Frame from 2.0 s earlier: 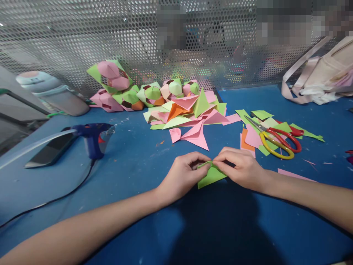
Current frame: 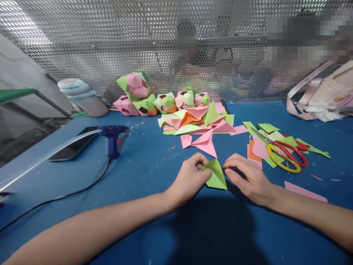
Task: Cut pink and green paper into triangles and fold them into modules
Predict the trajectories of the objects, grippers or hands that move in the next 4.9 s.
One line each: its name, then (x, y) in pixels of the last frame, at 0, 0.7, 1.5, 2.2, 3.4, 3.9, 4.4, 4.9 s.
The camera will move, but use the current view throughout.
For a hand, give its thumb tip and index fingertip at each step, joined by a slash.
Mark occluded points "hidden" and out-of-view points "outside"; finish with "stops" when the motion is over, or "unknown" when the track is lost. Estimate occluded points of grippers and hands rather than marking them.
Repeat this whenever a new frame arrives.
green folded paper piece: (216, 174) (208, 167) (211, 173) (212, 175) (215, 172) (214, 172) (215, 173) (212, 168)
left hand: (210, 172)/(206, 168) (207, 166)/(201, 163) (208, 168)/(206, 166) (209, 170)/(207, 167) (210, 164)/(215, 163) (208, 161)/(214, 162) (210, 163)/(209, 167) (209, 164)/(205, 167)
right hand: (227, 171)/(225, 174) (212, 166)/(213, 160) (216, 164)/(214, 164) (211, 167)/(209, 166) (215, 162)/(215, 166) (214, 163)/(213, 163) (214, 163)/(213, 167) (214, 163)/(210, 164)

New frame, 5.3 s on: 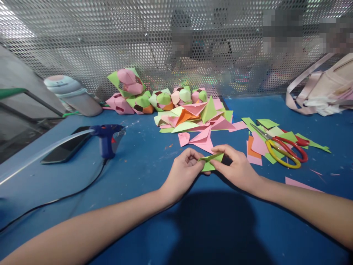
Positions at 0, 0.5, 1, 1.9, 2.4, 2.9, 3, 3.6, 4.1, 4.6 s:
left hand: (208, 160)/(202, 160) (212, 161)/(204, 162) (211, 158)/(208, 164) (211, 158)/(210, 163) (209, 158)/(213, 161) (210, 159)/(213, 160) (210, 158)/(212, 160) (210, 159)/(211, 159) (209, 160)/(210, 160) (208, 156)/(210, 155)
right hand: (213, 162)/(211, 153) (213, 163)/(210, 148) (214, 159)/(214, 155) (219, 162)/(212, 164) (214, 160)/(210, 158) (215, 159)/(210, 159) (215, 159)/(210, 159) (214, 159)/(212, 158) (213, 159)/(212, 163) (213, 156)/(211, 159)

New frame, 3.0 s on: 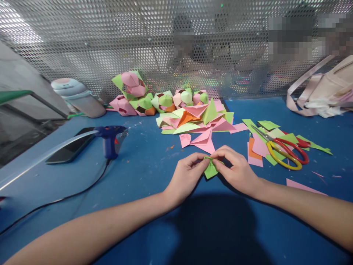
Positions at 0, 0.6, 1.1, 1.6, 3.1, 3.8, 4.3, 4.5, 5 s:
right hand: (216, 160)/(211, 160) (215, 161)/(213, 159) (214, 160)/(213, 164) (214, 157)/(212, 160) (213, 156)/(210, 162) (213, 157)/(212, 163) (213, 161)/(215, 168) (213, 162)/(213, 166) (212, 161)/(211, 162)

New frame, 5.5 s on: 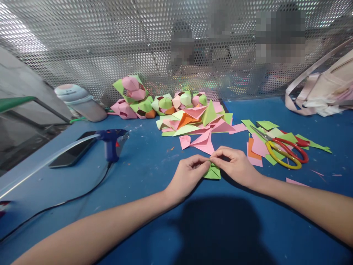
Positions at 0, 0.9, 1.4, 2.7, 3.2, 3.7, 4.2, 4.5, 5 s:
green folded paper piece: (213, 172) (208, 163) (208, 165) (210, 161) (211, 162) (211, 163) (212, 164) stops
left hand: (212, 162)/(212, 166) (207, 159)/(208, 158) (207, 157)/(213, 155) (210, 155)/(207, 152) (209, 155)/(211, 156) (208, 154)/(211, 156) (209, 156)/(213, 155) stops
right hand: (213, 159)/(211, 163) (214, 158)/(211, 158) (214, 158)/(208, 159) (213, 152)/(212, 156) (212, 153)/(211, 157) (213, 155)/(214, 159) (215, 156)/(217, 161) stops

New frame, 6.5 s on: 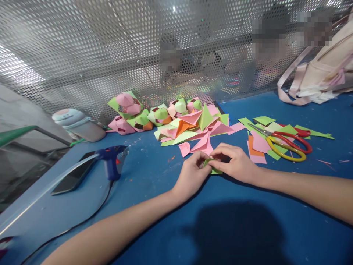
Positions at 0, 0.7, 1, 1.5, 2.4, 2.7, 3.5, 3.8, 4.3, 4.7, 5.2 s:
green folded paper piece: (213, 167) (210, 164) (210, 160) (212, 158) (215, 152) (213, 156) (205, 153) (210, 161) hidden hidden hidden
small pink folded paper module: (185, 149) (185, 149) (185, 149) (185, 149) (180, 142) (202, 162) (210, 159) (210, 157) (211, 162) stops
left hand: (211, 164)/(210, 164) (210, 162)/(209, 160) (213, 159)/(211, 158) (208, 162)/(208, 153) (182, 139)/(182, 140) (203, 154)/(201, 157) (208, 156)/(202, 156) (212, 159)/(207, 156) (210, 162)/(210, 153) (210, 159)/(207, 152) (209, 159)/(211, 154)
right hand: (211, 161)/(211, 161) (214, 159)/(218, 165) (214, 157)/(216, 162) (217, 156)/(220, 161) (219, 151)/(219, 152) (215, 153)/(218, 155) (214, 158)/(216, 159) (217, 155)/(218, 158) (219, 154)/(217, 158) (215, 157)/(215, 157) (215, 156)/(217, 160)

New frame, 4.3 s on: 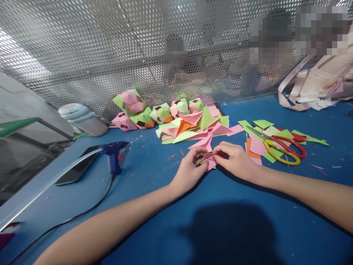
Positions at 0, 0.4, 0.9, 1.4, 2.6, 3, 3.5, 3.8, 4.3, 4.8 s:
green folded paper piece: hidden hidden hidden (204, 157) hidden hidden hidden hidden hidden (213, 165)
small pink folded paper module: (210, 161) (208, 161) (208, 162) (209, 163) (210, 168) (210, 170) (211, 170) (211, 169) (210, 167) (209, 167)
left hand: (208, 162)/(208, 153) (208, 159)/(206, 152) (207, 159)/(210, 154) (207, 159)/(211, 155) (208, 165)/(209, 163) (207, 166)/(207, 166) (208, 161)/(209, 163) (208, 161)/(211, 162) (208, 159)/(211, 161) (211, 161)/(210, 160)
right hand: (217, 155)/(215, 158) (213, 157)/(213, 157) (213, 156)/(215, 160) (213, 156)/(215, 162) (214, 162)/(216, 168) (212, 164)/(213, 169) (214, 162)/(214, 169) (214, 161)/(214, 167) (213, 161)/(213, 164) (213, 159)/(215, 164)

